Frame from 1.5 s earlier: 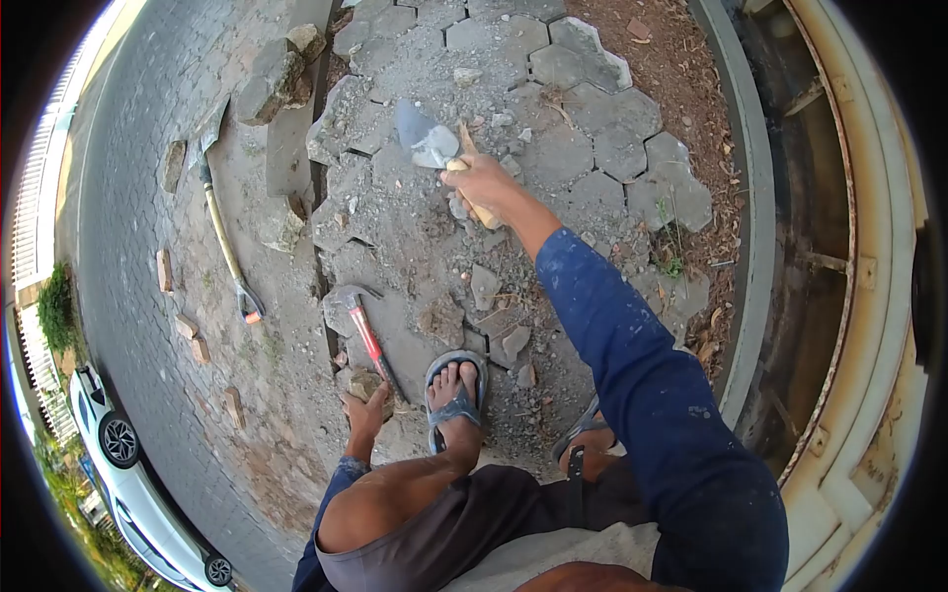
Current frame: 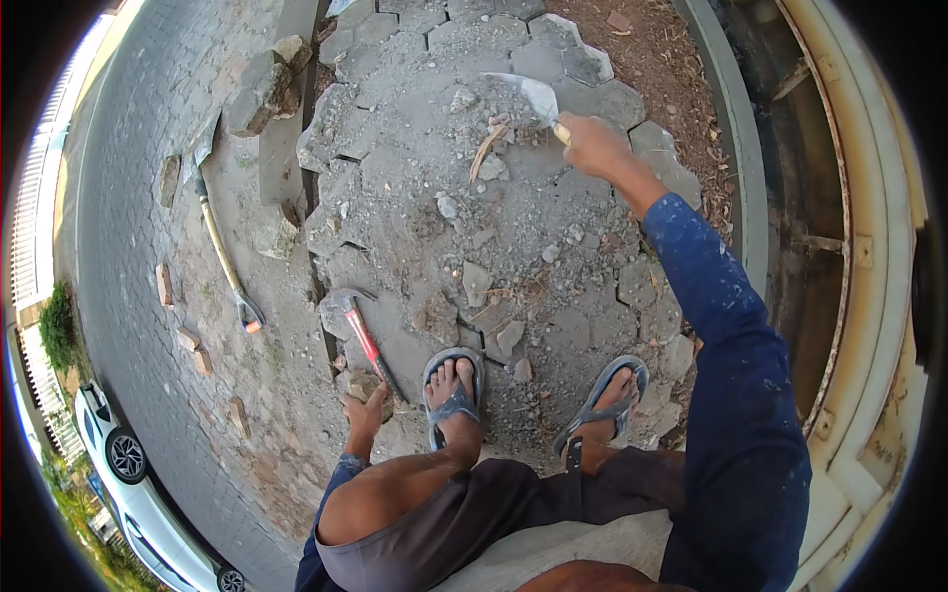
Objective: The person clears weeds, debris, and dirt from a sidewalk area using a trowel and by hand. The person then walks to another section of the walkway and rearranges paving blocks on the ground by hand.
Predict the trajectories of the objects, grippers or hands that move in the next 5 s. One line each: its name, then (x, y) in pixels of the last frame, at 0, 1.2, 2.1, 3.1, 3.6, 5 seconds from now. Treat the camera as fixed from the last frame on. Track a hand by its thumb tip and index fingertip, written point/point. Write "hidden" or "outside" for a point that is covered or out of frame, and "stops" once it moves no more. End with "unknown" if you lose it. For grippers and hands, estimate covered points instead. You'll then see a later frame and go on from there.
steel trowel with wooden handle: (539, 107) (502, 257) (550, 414) (556, 379) (594, 281) (584, 261)
right hand: (574, 143)/(568, 124) (544, 288)/(558, 289) (590, 406)/(594, 392) (598, 363)/(600, 344) (640, 289)/(651, 283) (637, 286)/(644, 272)

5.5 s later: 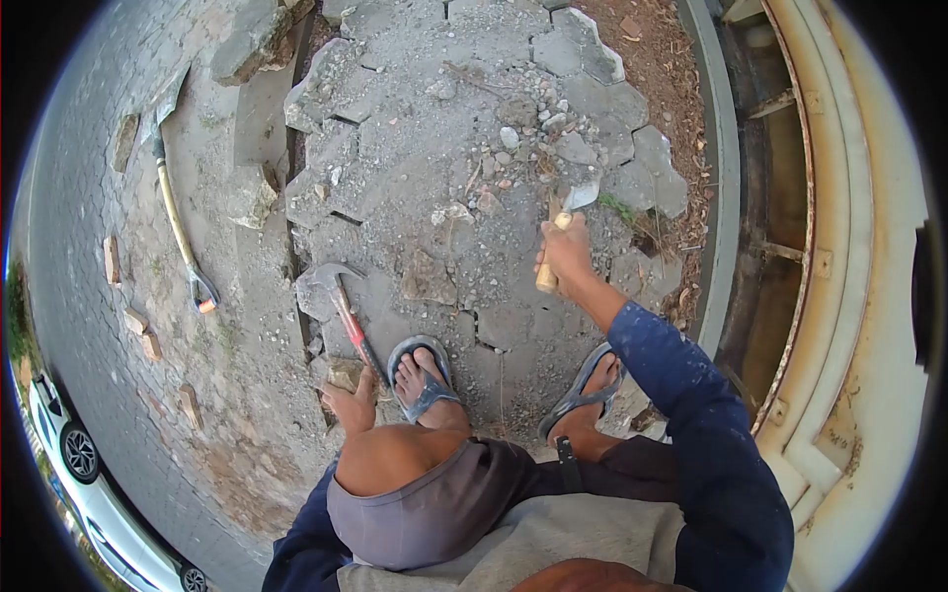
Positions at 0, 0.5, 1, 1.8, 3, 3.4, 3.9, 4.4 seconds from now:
steel trowel with wooden handle: (573, 207) (565, 85) (523, 96) (476, 66) (361, 103) (374, 146) (322, 95) (339, 213)
left hand: (368, 371)/(327, 379) (366, 373)/(325, 380) (365, 372)/(324, 378) (362, 372)/(322, 377) (336, 141)/(298, 132) (339, 177)/(304, 170) (321, 203)/(289, 202) (314, 291)/(284, 291)
right hand: (543, 223)/(557, 221) (548, 125)/(561, 124) (515, 152)/(531, 149) (458, 106)/(471, 101) (406, 136)/(398, 113) (379, 206)/(391, 186) (359, 128)/(361, 109) (393, 223)/(388, 199)

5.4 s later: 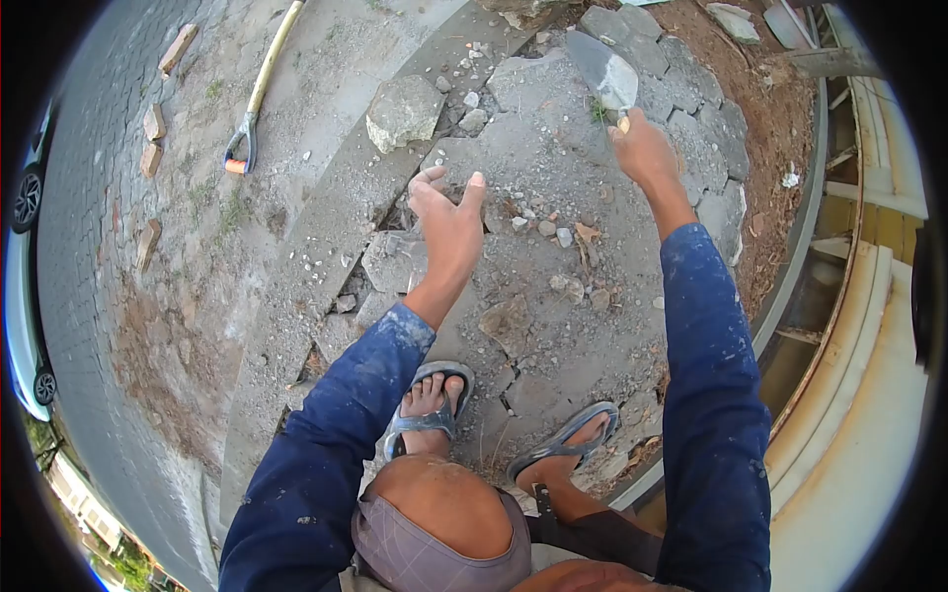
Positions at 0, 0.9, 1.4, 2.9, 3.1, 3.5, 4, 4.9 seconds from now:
steel trowel with wooden handle: (613, 86) (625, 66) (619, 100) (653, 131) (645, 151) (602, 183) (543, 235) (637, 314)
left hand: (473, 181)/(437, 172) (542, 180)/(535, 137) (442, 315)/(444, 276) (383, 361)/(352, 331) (383, 362)/(355, 331) (384, 363)/(358, 333) (394, 355)/(372, 322) (417, 328)/(403, 315)
right hand: (619, 132)/(629, 123) (605, 88)/(611, 95) (644, 154)/(645, 139) (651, 161)/(657, 166) (643, 179)/(648, 189) (618, 235)/(630, 227) (583, 283)/(579, 260) (648, 364)/(657, 348)

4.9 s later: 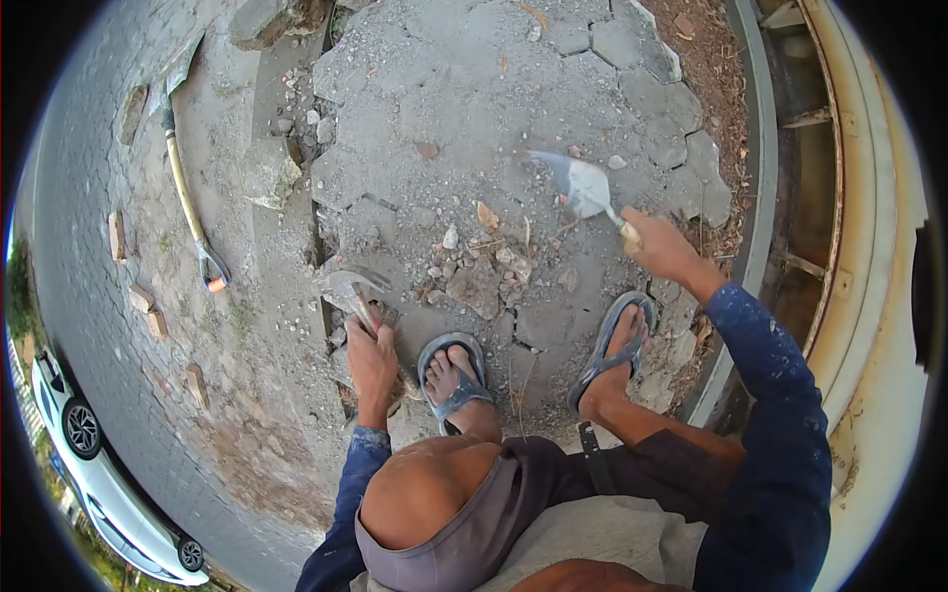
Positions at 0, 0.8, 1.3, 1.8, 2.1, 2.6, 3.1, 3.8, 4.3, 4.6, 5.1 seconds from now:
steel trowel with wooden handle: (588, 189) (504, 211) (518, 277) (555, 342) (515, 258) (515, 384) (532, 416) (535, 443) (499, 480) (455, 444) (494, 461)
left hand: (382, 329)/(368, 324) (385, 344)/(355, 333) outside outside outside outside/(650, 591) unknown
right hand: (632, 234)/(633, 211) (582, 236)/(564, 219) (586, 269)/(557, 263) (604, 366)/(584, 346) (547, 306)/(546, 278) (585, 399)/(568, 382) (586, 435)/(579, 421) (585, 460)/(577, 448) (547, 489)/(532, 480) (499, 458)/(490, 446) (537, 477)/(528, 467)

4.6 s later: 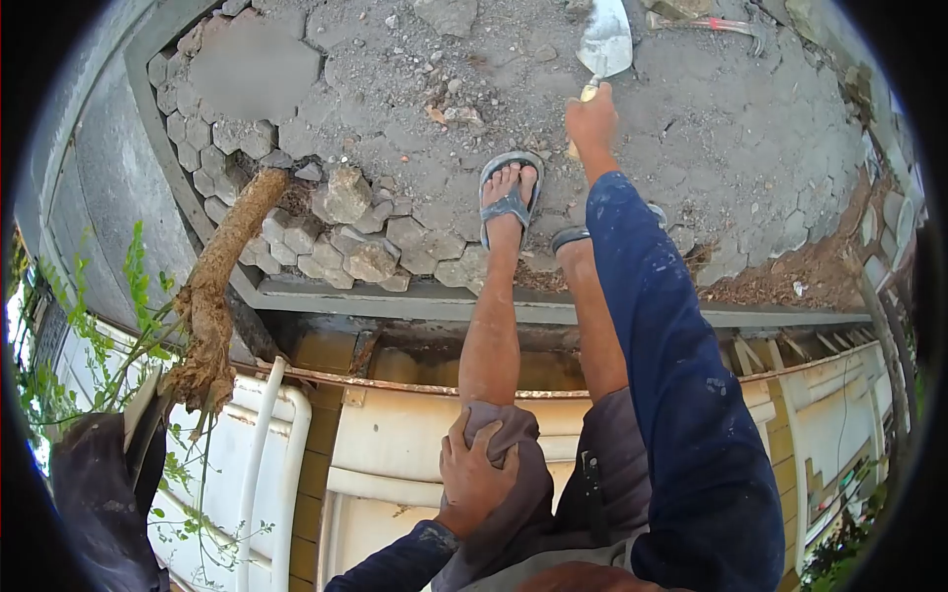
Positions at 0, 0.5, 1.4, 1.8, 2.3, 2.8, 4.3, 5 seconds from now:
steel trowel with wooden handle: (604, 50) (578, 94) (524, 131) (512, 142) (377, 165) (421, 57) (442, 192) (407, 175)
left hand: (513, 449)/(497, 425) (510, 451)/(493, 428) (482, 440)/(462, 421) (480, 442)/(461, 422) (476, 439)/(457, 420) (474, 441)/(456, 421) (489, 442)/(470, 423) (512, 447)/(490, 430)
right hand: (573, 99)/(591, 89) (535, 150)/(555, 136) (489, 189)/(510, 174) (475, 196)/(497, 181) (403, 203)/(405, 185) (433, 86)/(435, 66) (464, 236)/(469, 215) (433, 216)/(441, 203)

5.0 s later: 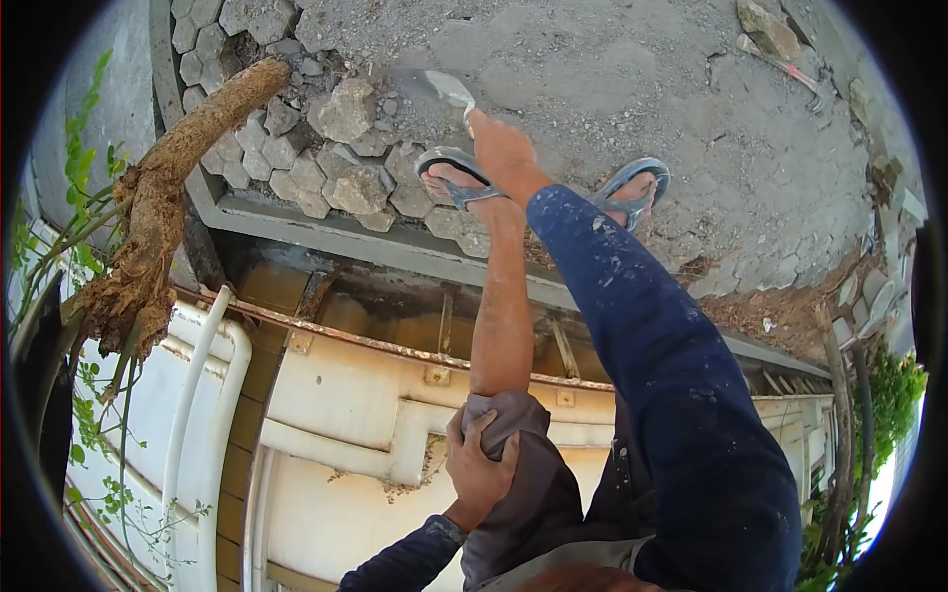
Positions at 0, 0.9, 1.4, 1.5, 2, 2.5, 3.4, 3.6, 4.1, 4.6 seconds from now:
steel trowel with wooden handle: (450, 92) (724, 91) (680, 163) (715, 152) (652, 143) (723, 330) (737, 528) (780, 533) (836, 501) (883, 426)
left hand: (515, 435)/(492, 412) (535, 439)/(523, 417) (502, 431)/(492, 404) (501, 430)/(491, 403) (508, 428)/(497, 402) (553, 460)/(528, 418) unknown
right hand: (468, 146)/(479, 135) (722, 149)/(724, 129) (704, 211)/(700, 191) (713, 209)/(715, 190) (667, 190)/(664, 178) (694, 379)/(705, 366) (692, 553)/(698, 548) (741, 557)/(745, 553) (800, 532)/(805, 525) (864, 447)/(866, 444)

